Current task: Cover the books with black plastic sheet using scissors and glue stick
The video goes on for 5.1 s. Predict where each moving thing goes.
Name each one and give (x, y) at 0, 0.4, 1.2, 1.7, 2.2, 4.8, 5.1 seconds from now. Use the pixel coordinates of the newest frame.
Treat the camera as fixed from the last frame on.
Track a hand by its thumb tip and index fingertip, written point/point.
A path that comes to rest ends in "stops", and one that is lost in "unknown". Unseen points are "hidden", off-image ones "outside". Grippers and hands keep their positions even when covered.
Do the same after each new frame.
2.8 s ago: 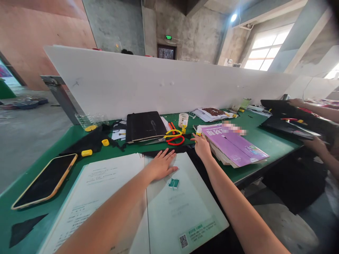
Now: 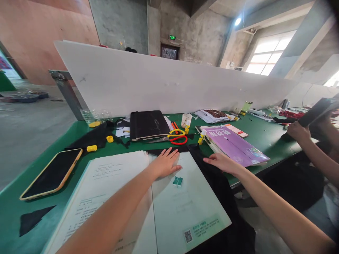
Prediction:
black plastic sheet: (216, 177) (216, 184) (212, 181) (205, 187) (205, 187) (209, 174) (209, 174)
smartphone in yellow case: (53, 173) (53, 173) (53, 173) (53, 173) (53, 173) (101, 144) (100, 147)
right hand: (205, 160)/(211, 164) (195, 157)/(195, 163) (191, 149)/(186, 144) (179, 156)/(182, 146) (175, 158)/(179, 147) (110, 139)/(108, 144) (119, 142)/(108, 146)

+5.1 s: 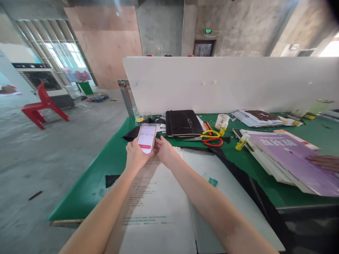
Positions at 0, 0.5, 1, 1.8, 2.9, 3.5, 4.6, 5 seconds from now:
smartphone in yellow case: (147, 138) (136, 140) (128, 147) (156, 139) (158, 141) stops
left hand: (152, 151)/(140, 138) (141, 154)/(127, 142) (135, 161)/(119, 146) (159, 144)/(154, 138) (152, 138)/(155, 136) stops
right hand: (161, 137)/(153, 139) (161, 140)/(156, 140) (139, 151)/(139, 150) (161, 136)/(158, 136) (163, 137)/(161, 137) (162, 138)/(161, 138) (167, 131)/(161, 135) (162, 136)/(161, 137)

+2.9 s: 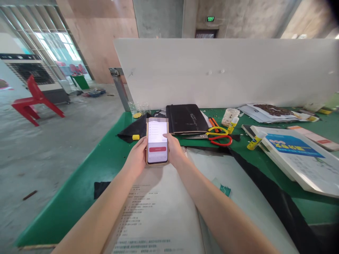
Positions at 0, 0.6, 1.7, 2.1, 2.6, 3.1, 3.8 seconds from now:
right hand: (163, 136)/(161, 135) (163, 137)/(161, 137) (168, 129)/(161, 133) (163, 135)/(161, 136) (164, 132)/(161, 135) (165, 132)/(161, 135) (169, 129)/(160, 131)

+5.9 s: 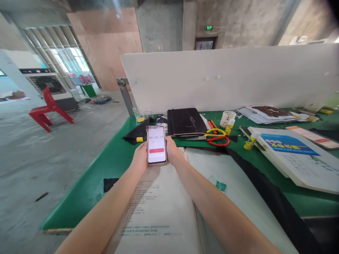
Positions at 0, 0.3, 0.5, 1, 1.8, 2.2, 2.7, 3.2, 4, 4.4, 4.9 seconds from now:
yellow glue stick: (251, 141) (251, 141) (251, 141) (251, 141) (251, 141) (251, 141) (251, 141) (251, 141) (251, 141) (251, 141) (243, 144)
black plastic sheet: (264, 186) (264, 186) (264, 186) (264, 186) (264, 186) (264, 186) (264, 186) (264, 186) (262, 212) (260, 206) (260, 206)
smartphone in yellow case: (157, 145) (156, 144) (147, 149) (115, 166) (120, 163) stops
left hand: (151, 142)/(153, 141) (153, 142)/(154, 141) (145, 148)/(145, 146) (107, 164)/(115, 163) (175, 177)/(179, 175) (215, 171)/(216, 159) (212, 163)/(209, 154) (211, 162)/(209, 154) (212, 163)/(214, 154) (212, 163)/(215, 158) (212, 163)/(215, 158)

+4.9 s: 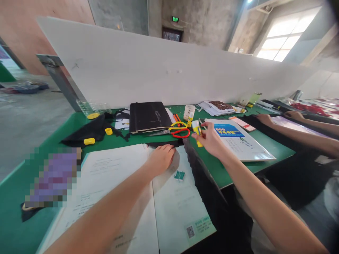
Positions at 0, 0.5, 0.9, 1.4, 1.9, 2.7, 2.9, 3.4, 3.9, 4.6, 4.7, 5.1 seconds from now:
yellow glue stick: (198, 135) (188, 145) (188, 140) (183, 138) (186, 137) (194, 136) (189, 138) (185, 135) (183, 135) (186, 135) (186, 135) (187, 137)
black plastic sheet: (208, 183) (208, 183) (208, 183) (208, 183) (208, 183) (222, 182) (222, 183) (222, 182) (222, 182) (220, 185) (220, 185) (221, 183)
left hand: (173, 156)/(176, 151) (173, 156)/(175, 152) (172, 157)/(175, 152) (172, 156)/(174, 153) (172, 155)/(175, 150) (178, 147)/(179, 146) (180, 149)/(179, 147) (177, 141)/(178, 140) (179, 139)/(179, 139) (183, 142)/(182, 142) stops
right hand: (194, 135)/(198, 129) (187, 146)/(187, 143) (189, 142)/(188, 139) (181, 140)/(184, 137) (184, 140)/(184, 136) (193, 140)/(193, 133) (189, 141)/(188, 136) (185, 139)/(184, 132) (183, 136)/(181, 131) (183, 134)/(184, 127) (184, 133)/(183, 125) (185, 135)/(184, 128)

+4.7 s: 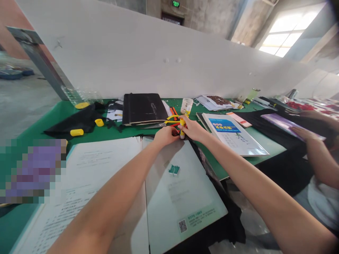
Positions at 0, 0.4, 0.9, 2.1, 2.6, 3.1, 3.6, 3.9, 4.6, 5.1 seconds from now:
yellow glue stick: (182, 128) (183, 131) (184, 130) (188, 138) (187, 139) (186, 139) (184, 141) (185, 141) (184, 143) (191, 144)
black plastic sheet: (214, 180) (216, 177) (216, 177) (216, 181) (216, 183) (216, 182) (220, 191) (219, 193) (219, 193) (219, 187)
left hand: (180, 137)/(178, 136) (180, 135)/(178, 136) (177, 136)/(176, 137) (176, 134)/(175, 136) (176, 136)/(173, 140) (174, 131)/(174, 134) (178, 131)/(179, 134) (179, 136)/(181, 133) stops
right hand: (180, 126)/(179, 118) (181, 128)/(181, 121) (181, 127)/(183, 121) (188, 140)/(191, 135) (187, 141)/(182, 138) (185, 140)/(185, 135) (189, 146)/(185, 136) (187, 146)/(186, 137) (187, 147)/(185, 139) (194, 149)/(194, 142)

